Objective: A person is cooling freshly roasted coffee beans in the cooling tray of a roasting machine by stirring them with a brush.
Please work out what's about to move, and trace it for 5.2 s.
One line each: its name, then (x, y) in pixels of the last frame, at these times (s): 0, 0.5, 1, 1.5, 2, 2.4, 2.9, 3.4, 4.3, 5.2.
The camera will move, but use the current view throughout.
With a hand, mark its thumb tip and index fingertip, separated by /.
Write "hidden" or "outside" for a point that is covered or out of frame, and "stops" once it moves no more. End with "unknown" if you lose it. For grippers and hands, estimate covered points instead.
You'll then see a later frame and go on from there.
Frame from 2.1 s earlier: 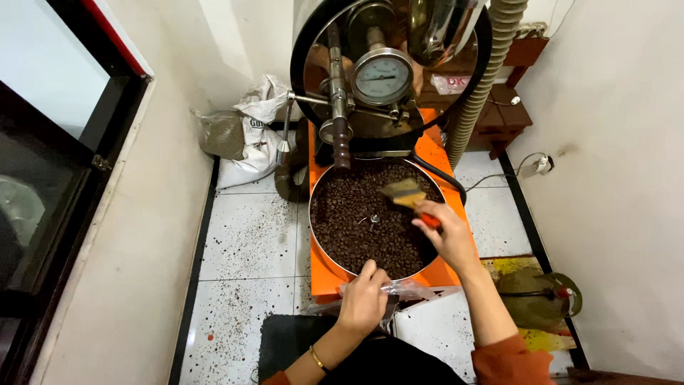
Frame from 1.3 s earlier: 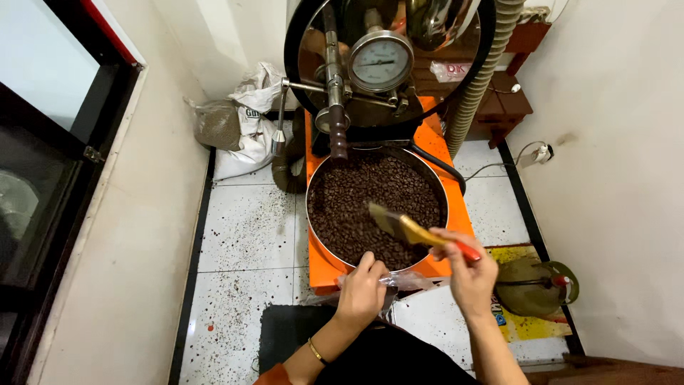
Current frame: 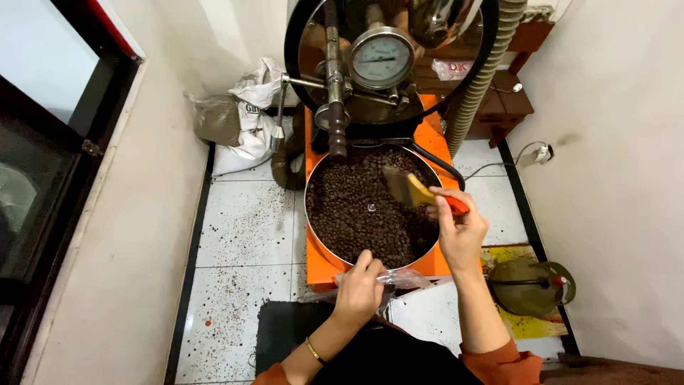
paintbrush with yellow and red handle: (420, 192) (406, 218) (419, 195) (366, 184) (387, 215) (415, 204) (399, 236) (382, 176) (404, 220) (402, 231)
right hand: (438, 199)/(436, 192) (416, 235)/(417, 225) (434, 211)/(433, 202) (377, 196)/(375, 187) (407, 222)/(403, 212) (424, 217)/(426, 209) (416, 236)/(413, 235) (399, 181)/(397, 175) (434, 216)/(427, 217) (410, 235)/(414, 243)

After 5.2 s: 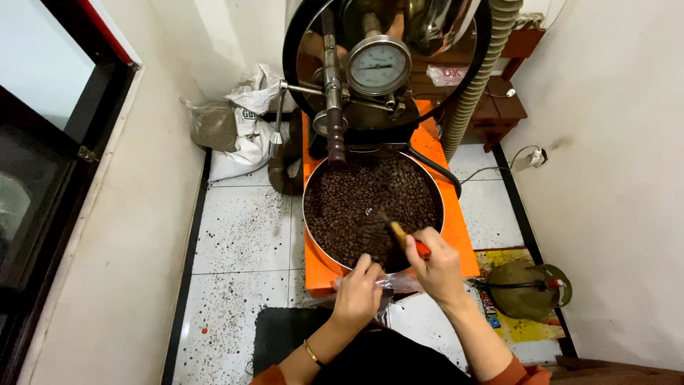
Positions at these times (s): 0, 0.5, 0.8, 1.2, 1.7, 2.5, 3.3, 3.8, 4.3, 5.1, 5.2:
paintbrush with yellow and red handle: (401, 234) (370, 235) (357, 207) (386, 187) (420, 191) (364, 225) (407, 232) (390, 227) (365, 203) (422, 192) (407, 191)
right hand: (408, 239)/(412, 246) (394, 234)/(390, 225) (372, 205)/(371, 199) (402, 181)/(402, 181) (427, 205)/(427, 199) (382, 244)/(378, 231) (416, 245)/(418, 246) (417, 228)/(411, 227) (382, 197)/(378, 197) (431, 203)/(431, 195) (414, 202)/(414, 197)

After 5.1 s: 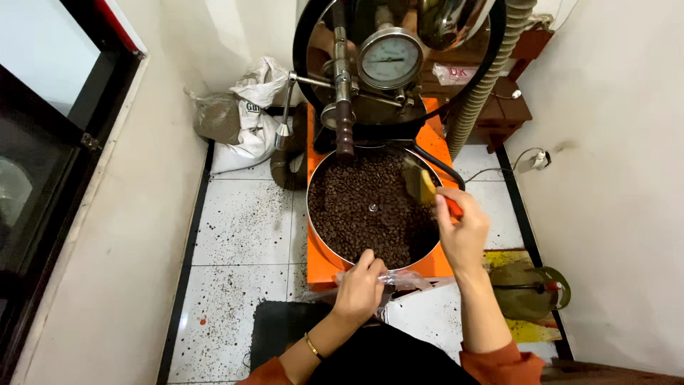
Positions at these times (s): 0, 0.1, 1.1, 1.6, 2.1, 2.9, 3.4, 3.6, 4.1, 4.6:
paintbrush with yellow and red handle: (429, 188) (414, 187) (413, 215) (416, 219) (425, 210) (365, 199) (397, 222) (418, 222) (414, 213) (408, 236)
right hand: (437, 199)/(438, 192) (420, 198)/(420, 193) (438, 221)/(435, 213) (427, 229)/(430, 225) (447, 218)/(443, 213) (384, 200)/(379, 195) (423, 226)/(416, 225) (447, 226)/(438, 224) (427, 220)/(428, 214) (424, 228)/(421, 231)

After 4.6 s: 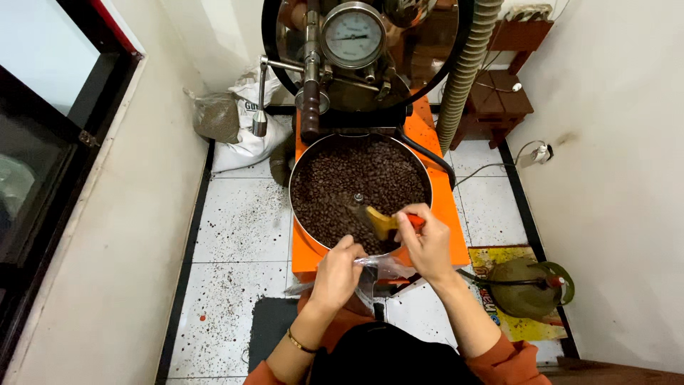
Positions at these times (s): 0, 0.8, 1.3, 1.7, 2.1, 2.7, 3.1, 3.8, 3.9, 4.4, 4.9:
paintbrush with yellow and red handle: (385, 222) (360, 177) (370, 210) (406, 184) (395, 211) (383, 209) (385, 169) (352, 200) (356, 205) (401, 205) (388, 206)
right hand: (400, 214)/(398, 217) (379, 180)/(378, 176) (393, 207)/(390, 203) (422, 189)/(422, 183) (401, 212)/(403, 212) (416, 202)/(408, 204) (395, 180)/(396, 173) (375, 201)/(370, 196) (379, 205)/(375, 201) (427, 202)/(425, 199) (397, 213)/(398, 209)

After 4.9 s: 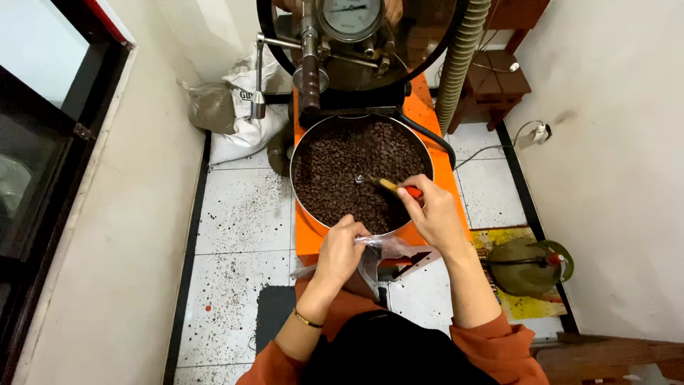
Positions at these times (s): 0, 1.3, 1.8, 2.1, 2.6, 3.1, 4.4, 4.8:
paintbrush with yellow and red handle: (390, 186) (366, 147) (348, 174) (360, 195) (418, 169) (412, 182) (343, 155) (366, 192)
right hand: (400, 192)/(400, 188) (375, 154)/(376, 145) (362, 177)/(356, 171) (382, 193)/(373, 191) (443, 172)/(442, 166) (421, 176)/(420, 175) (363, 157)/(358, 153) (392, 186)/(386, 185)

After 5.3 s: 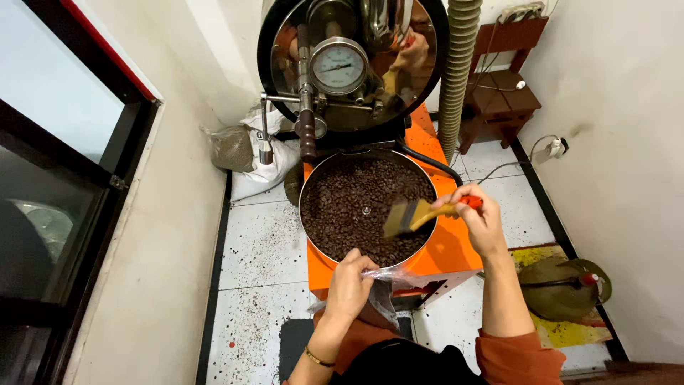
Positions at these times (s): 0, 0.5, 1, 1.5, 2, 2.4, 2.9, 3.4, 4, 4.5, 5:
paintbrush with yellow and red handle: (426, 213) (406, 202) (400, 223) (388, 175) (348, 191) (370, 223) (421, 197) (408, 208) (398, 225) (366, 181) (363, 221)
right hand: (458, 204)/(452, 204) (412, 208)/(417, 201) (421, 208)/(413, 208) (398, 183)/(397, 175) (361, 190)/(359, 186) (392, 221)/(387, 222) (451, 185)/(444, 186) (405, 225)/(411, 217) (418, 226)/(411, 222) (378, 191)/(376, 180) (384, 222)/(380, 222)

